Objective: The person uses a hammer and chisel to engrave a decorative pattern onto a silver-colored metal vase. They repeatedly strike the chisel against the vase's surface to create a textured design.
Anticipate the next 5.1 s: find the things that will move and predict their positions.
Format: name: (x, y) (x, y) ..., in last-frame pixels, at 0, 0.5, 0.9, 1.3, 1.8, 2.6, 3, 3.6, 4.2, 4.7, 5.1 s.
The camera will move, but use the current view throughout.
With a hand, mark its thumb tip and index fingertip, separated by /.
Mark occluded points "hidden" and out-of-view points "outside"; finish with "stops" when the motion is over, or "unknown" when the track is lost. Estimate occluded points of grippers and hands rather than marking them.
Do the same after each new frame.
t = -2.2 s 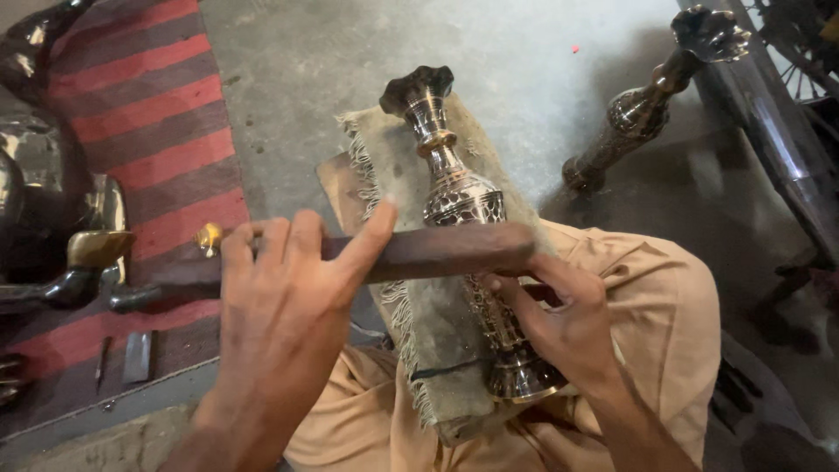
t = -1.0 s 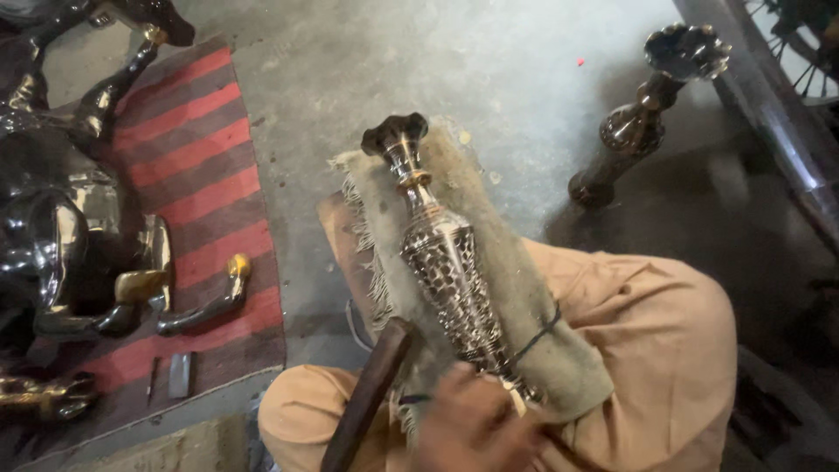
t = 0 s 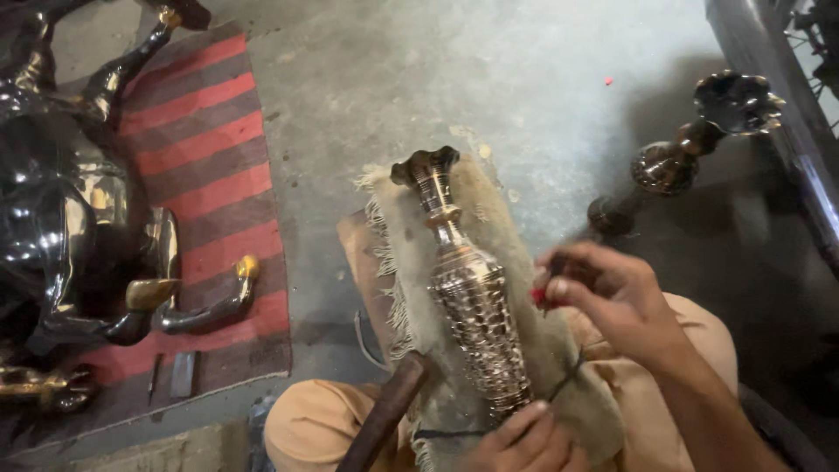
dark wooden mallet stick: (375, 430) (375, 430) (378, 434) (357, 389) (332, 350) (307, 346) (314, 341) (307, 337) (305, 339) (304, 361) (327, 334)
small metal chisel with red band: (549, 282) (458, 276) (416, 279) (406, 288) (402, 291) (391, 286) (397, 284) (390, 284) (393, 285) (416, 278) (416, 281)
left hand: (558, 447)/(565, 442) (524, 445)/(524, 421) (388, 447)/(385, 414) (382, 404)/(355, 369) (346, 380)/(314, 320) (334, 358)/(296, 310) (331, 356)/(299, 303) (329, 347)/(291, 298) (327, 348)/(286, 296) (341, 366)/(314, 331) (356, 351)/(331, 316)
right hand: (553, 288)/(541, 260) (468, 296)/(455, 277) (421, 297)/(408, 270) (414, 307)/(398, 289) (415, 308)/(398, 293) (396, 306)/(382, 282) (405, 302)/(391, 282) (394, 302)/(378, 279) (400, 301)/(379, 278) (427, 298)/(411, 270) (428, 296)/(406, 271)

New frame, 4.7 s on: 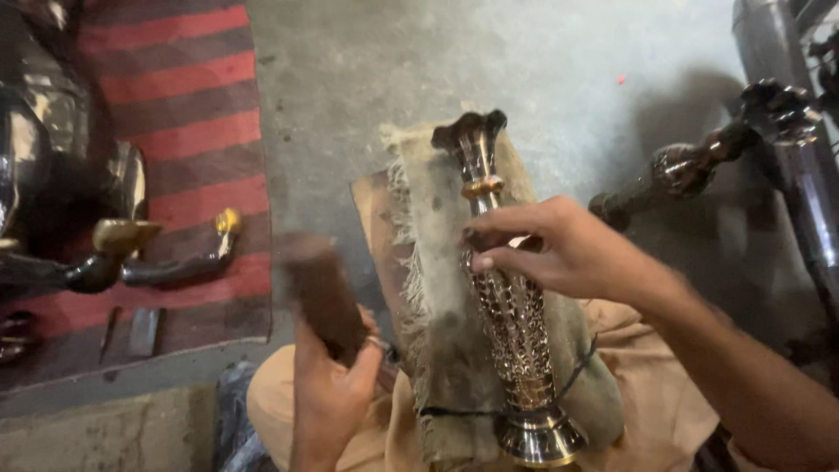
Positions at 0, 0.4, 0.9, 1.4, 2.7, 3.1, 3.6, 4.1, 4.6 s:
dark wooden mallet stick: (338, 323) (363, 296) (362, 297) (371, 281) (368, 272) (371, 267) (360, 282) (377, 279) (374, 260)
small metal chisel with red band: (472, 245) (478, 248) (481, 241) (479, 246) (477, 241) (479, 240) (492, 244) (507, 240) (497, 236)
left hand: (377, 332)/(350, 292) (392, 318)/(368, 277) (374, 317)/(355, 258) (364, 307)/(360, 246) (364, 296)/(355, 231) (364, 293)/(363, 233) (363, 310)/(348, 251) (390, 308)/(378, 253) (357, 290)/(380, 214)
right hand: (484, 268)/(465, 237) (491, 265)/(467, 237) (491, 255)/(472, 219) (489, 265)/(471, 244) (489, 262)/(468, 239) (492, 263)/(474, 242) (498, 264)/(473, 243) (516, 257)/(496, 225) (508, 258)/(493, 234)

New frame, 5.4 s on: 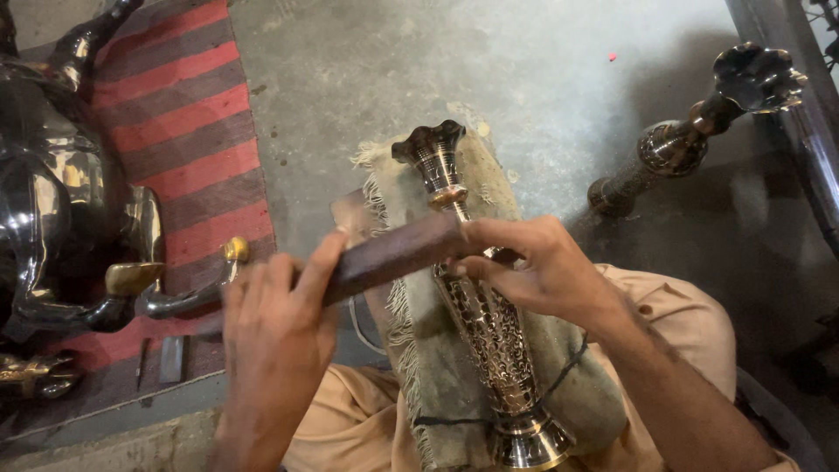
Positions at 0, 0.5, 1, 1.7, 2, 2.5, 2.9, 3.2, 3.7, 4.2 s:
dark wooden mallet stick: (337, 279) (338, 270) (328, 268) (340, 268) (331, 268) (340, 318) (366, 299) (351, 268) (342, 266) (344, 265)
small metal chisel with red band: (455, 256) (455, 252) (456, 247) (458, 253) (458, 252) (482, 251) (483, 256) (476, 261) (482, 251) (477, 261)
left hand: (326, 299)/(334, 238) (326, 290)/(323, 226) (342, 290)/(311, 223) (322, 302)/(340, 232) (332, 283)/(329, 216) (391, 335)/(352, 289) (386, 323)/(364, 273) (334, 293)/(362, 215) (335, 300)/(335, 228) (328, 275)/(361, 214)
right hand: (462, 269)/(447, 249) (467, 264)/(447, 239) (468, 265)/(447, 237) (469, 267)/(447, 241) (469, 266)/(443, 238) (488, 271)/(472, 243) (488, 275)/(472, 244) (484, 273)/(471, 260) (487, 270)/(474, 239) (480, 270)/(470, 255)

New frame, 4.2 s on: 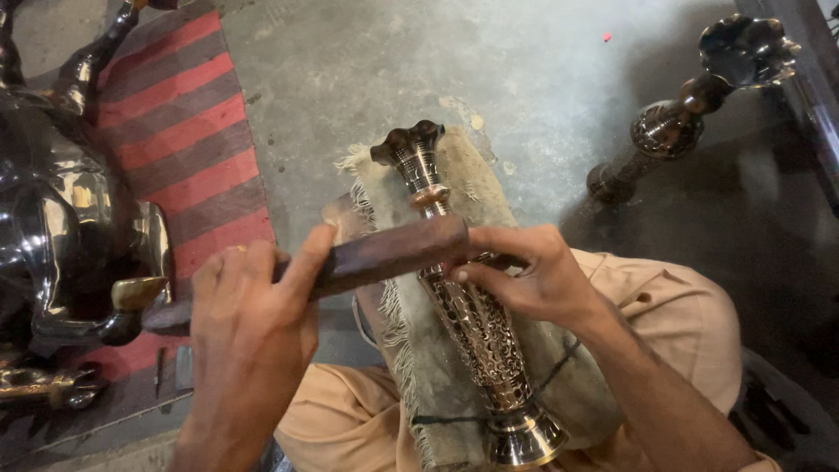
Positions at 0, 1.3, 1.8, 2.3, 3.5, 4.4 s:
dark wooden mallet stick: (315, 275) (316, 264) (310, 263) (335, 354) (349, 280) (330, 270)
small metal chisel with red band: (454, 262) (456, 257) (455, 256) (504, 235) (474, 259) (476, 251)
left hand: (303, 286)/(326, 225) (309, 289)/(325, 219) (321, 279)/(310, 204) (360, 366)/(338, 325) (340, 310)/(365, 224) (353, 298)/(317, 217)
right hand: (458, 271)/(446, 257) (461, 271)/(446, 253) (464, 275)/(445, 252) (504, 252)/(492, 236) (481, 276)/(469, 263) (481, 270)/(467, 241)

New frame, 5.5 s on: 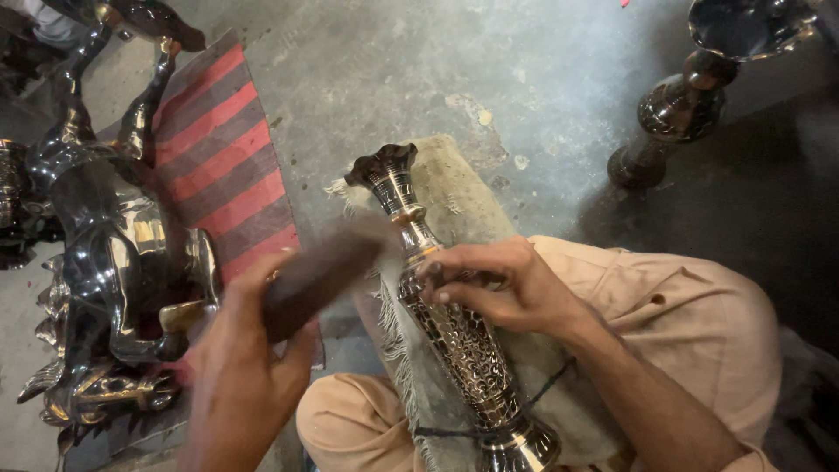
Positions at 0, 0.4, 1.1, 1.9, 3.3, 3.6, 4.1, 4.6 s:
dark wooden mallet stick: (288, 304) (289, 301) (282, 288) (383, 399) (357, 418) (299, 391) (243, 356) (259, 350)
small metal chisel with red band: (431, 281) (431, 280) (435, 277) (528, 282) (367, 306) (357, 310) (361, 311) (378, 304)
left hand: (313, 325)/(281, 256) (302, 329)/(293, 255) (301, 310)/(275, 234) (397, 423)/(376, 369) (372, 427)/(360, 381) (313, 416)/(277, 355) (255, 373)/(217, 327) (263, 371)/(228, 320)
right hand: (444, 298)/(423, 272) (444, 295)/(423, 274) (446, 294)/(425, 268) (525, 291)/(522, 265) (369, 318)/(363, 293) (361, 321)/(349, 298) (370, 321)/(351, 303) (384, 315)/(372, 295)

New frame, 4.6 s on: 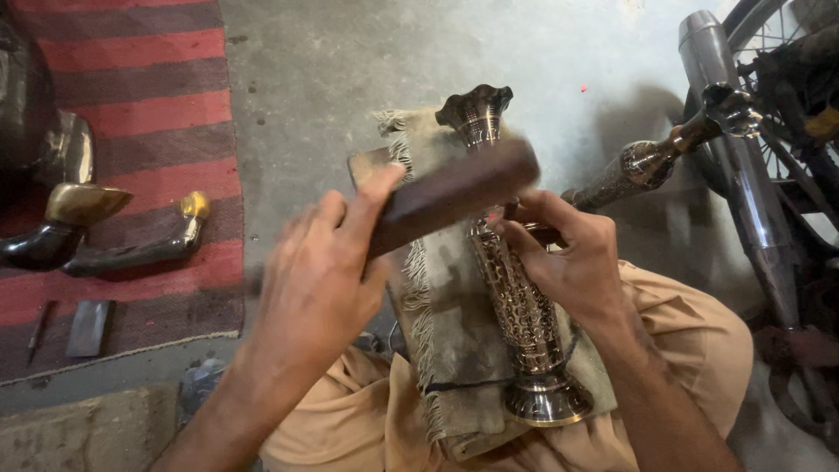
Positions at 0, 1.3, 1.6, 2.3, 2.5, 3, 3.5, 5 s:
dark wooden mallet stick: (396, 220) (391, 203) (374, 213) (367, 223) (389, 223) (384, 230) (385, 209) (351, 287)
left hand: (368, 252)/(392, 170) (365, 217)/(407, 146) (359, 240)/(392, 161) (384, 254)/(357, 175) (385, 258)/(383, 176) (375, 261)/(383, 182) (369, 244)/(384, 176) (396, 305)/(359, 246)

